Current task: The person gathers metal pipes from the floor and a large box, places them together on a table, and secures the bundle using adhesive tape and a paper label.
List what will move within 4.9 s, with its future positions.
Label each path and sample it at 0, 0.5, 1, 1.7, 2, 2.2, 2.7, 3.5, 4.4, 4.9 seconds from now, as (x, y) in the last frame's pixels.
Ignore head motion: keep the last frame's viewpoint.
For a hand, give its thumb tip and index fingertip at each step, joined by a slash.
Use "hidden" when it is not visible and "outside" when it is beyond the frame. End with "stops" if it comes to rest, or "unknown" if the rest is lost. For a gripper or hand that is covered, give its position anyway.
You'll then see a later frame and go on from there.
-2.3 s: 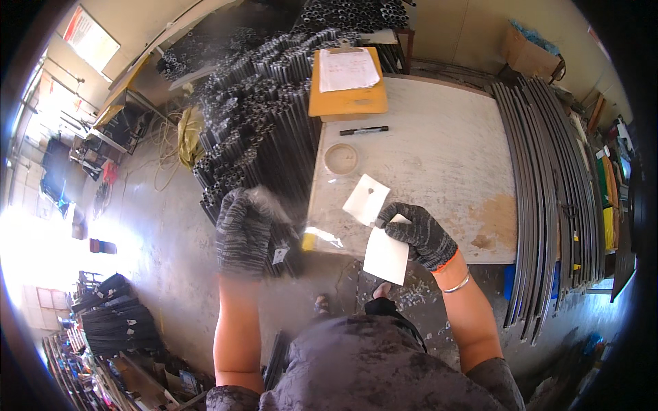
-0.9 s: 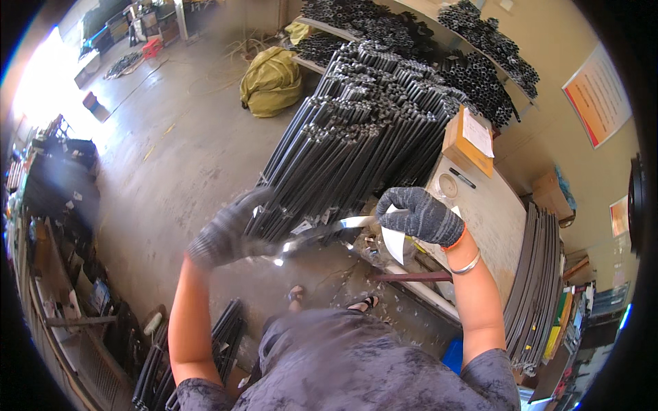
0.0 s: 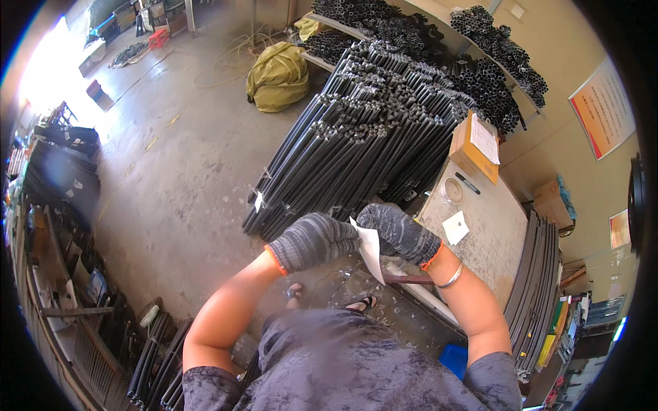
white paper label with handwriting: (369, 250) (364, 252) (345, 240) (326, 206) (340, 217) (354, 241) (351, 237) (356, 227) (311, 188) (306, 172)
clear plastic tape strip: hidden hidden (335, 219) (341, 231) (346, 244) (377, 204) (341, 248) (352, 249) (340, 242) (348, 221)
left hand: (353, 247)/(352, 239) (345, 247)/(341, 242) (330, 246)/(331, 245) (332, 228)/(342, 228) (330, 244)/(336, 236) (341, 263)/(344, 258) (344, 252)/(344, 259) (350, 254)/(351, 256) (311, 224)/(311, 219) (306, 204)/(307, 200)
right hand: (364, 240)/(361, 225) (352, 235)/(350, 229) (356, 235)/(346, 228) (349, 239)/(350, 230) (352, 246)/(351, 234) (411, 173)/(407, 155) (353, 259)/(349, 245) (356, 248)/(356, 240) (360, 267)/(365, 252) (416, 265)/(424, 247)

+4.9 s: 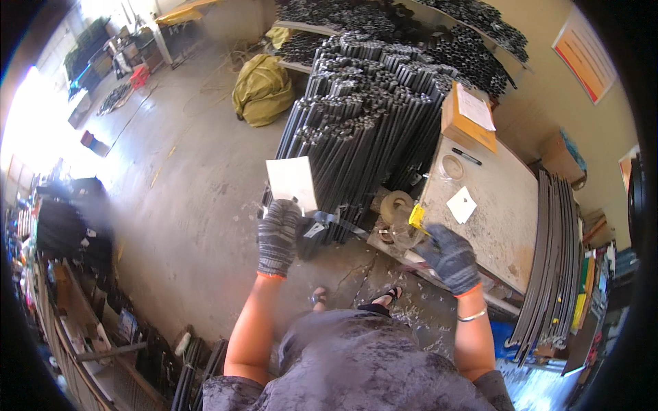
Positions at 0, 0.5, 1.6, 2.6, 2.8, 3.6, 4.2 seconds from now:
white paper label with handwriting: (291, 183) (332, 194) hidden (358, 283) (359, 289) hidden hidden
clear plastic tape strip: (341, 223) (329, 226) (364, 261) (350, 244) (351, 250) (361, 251) (356, 234)
left hand: (298, 215)/(298, 210) (324, 235)/(320, 227) (347, 278)/(352, 272) (347, 247)/(348, 247) (352, 253)/(349, 246) (356, 255)/(360, 251) (347, 246)/(349, 236)
right hand: (421, 254)/(426, 234) (336, 236)/(326, 216) (374, 240)/(365, 230) (357, 258)/(357, 240) (358, 261)/(358, 249) (375, 257)/(374, 248) (361, 251)/(362, 242)

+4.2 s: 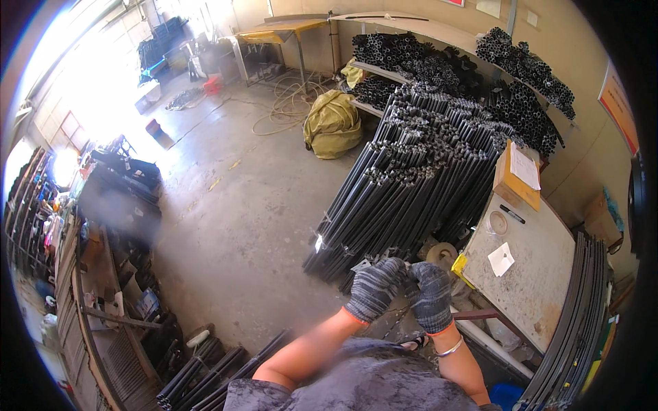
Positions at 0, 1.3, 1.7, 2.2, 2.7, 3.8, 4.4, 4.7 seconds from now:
white paper label with handwriting: hidden hidden (510, 294) (544, 279) (571, 265) (563, 341) (545, 334) (549, 351)
clear plastic tape strip: (407, 267) (476, 267) (520, 283) (544, 275) (565, 266) (568, 330) (550, 323) (549, 335)
bundle of metal pipes: (572, 316) (572, 316) (572, 316) (572, 316) (572, 316) (572, 316) (556, 309) (556, 318)
left hand: (397, 276)/(401, 268) (469, 266)/(473, 262) (502, 253)/(510, 241) (541, 293)/(548, 291) (561, 253)/(565, 260) (566, 308)/(562, 310) (553, 307)/(555, 312) (549, 322)/(548, 326)
right hand: (408, 283)/(411, 274) (480, 274)/(479, 267) (524, 300)/(525, 295) (557, 301)/(557, 297) (554, 276)/(556, 260) (576, 342)/(579, 340) (556, 332)/(553, 332) (550, 335)/(548, 332)

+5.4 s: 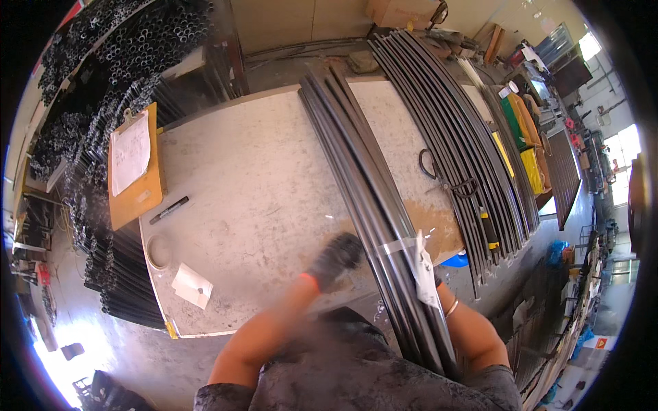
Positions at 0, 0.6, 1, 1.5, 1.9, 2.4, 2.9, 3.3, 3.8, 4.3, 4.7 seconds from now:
white paper label with handwriting: (425, 272) (356, 281) (354, 287) (336, 292) (342, 307) (351, 302) (405, 220) (405, 233) (385, 257) (361, 280) (358, 279)
clear plastic tape strip: (398, 246) (373, 251) (373, 235) (345, 254) (370, 257) (371, 266) (365, 249) (353, 251) (350, 252) (335, 249) (336, 249)
bundle of metal pipes: (382, 216) (349, 216) (352, 217) (332, 227) (354, 220) (345, 221) (343, 222) (333, 222) (329, 228) (319, 241) (314, 231)
left hand: (356, 247)/(358, 242) (372, 228)/(374, 214) (372, 235)/(372, 223) (309, 254)/(317, 253) (323, 239)/(337, 244) (375, 237)/(391, 237) (317, 233)/(298, 208) (339, 238)/(322, 205) (347, 216)/(353, 215) (328, 252)/(324, 256) (331, 243)/(328, 236)
right hand: (407, 257)/(394, 255) (384, 240)/(386, 224) (382, 219)/(379, 207) (372, 225)/(369, 225) (369, 251)/(360, 259) (368, 260)/(362, 272) (374, 235)/(370, 223) (372, 222)/(361, 222) (369, 216)/(367, 208) (357, 238)/(348, 230) (324, 227)/(326, 221)

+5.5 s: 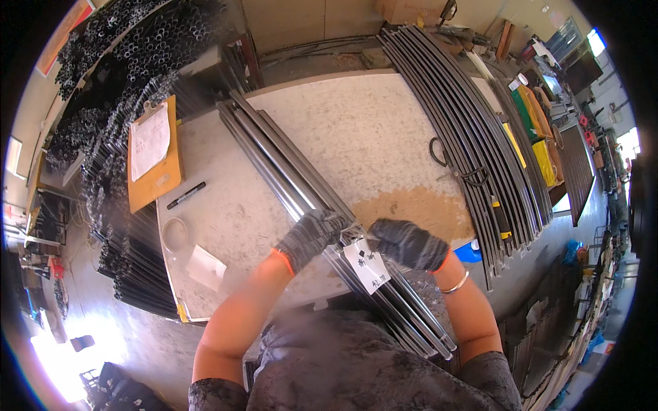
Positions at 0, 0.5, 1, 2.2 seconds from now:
clear plastic tape strip: (350, 235) (341, 234) (343, 249) (347, 240)
left hand: (348, 219)/(348, 224) (324, 229)/(322, 222) (351, 235)/(353, 236) (350, 236)/(346, 221)
right hand: (371, 248)/(367, 233) (388, 193)/(392, 209) (345, 221)/(348, 230) (355, 235)/(351, 222)

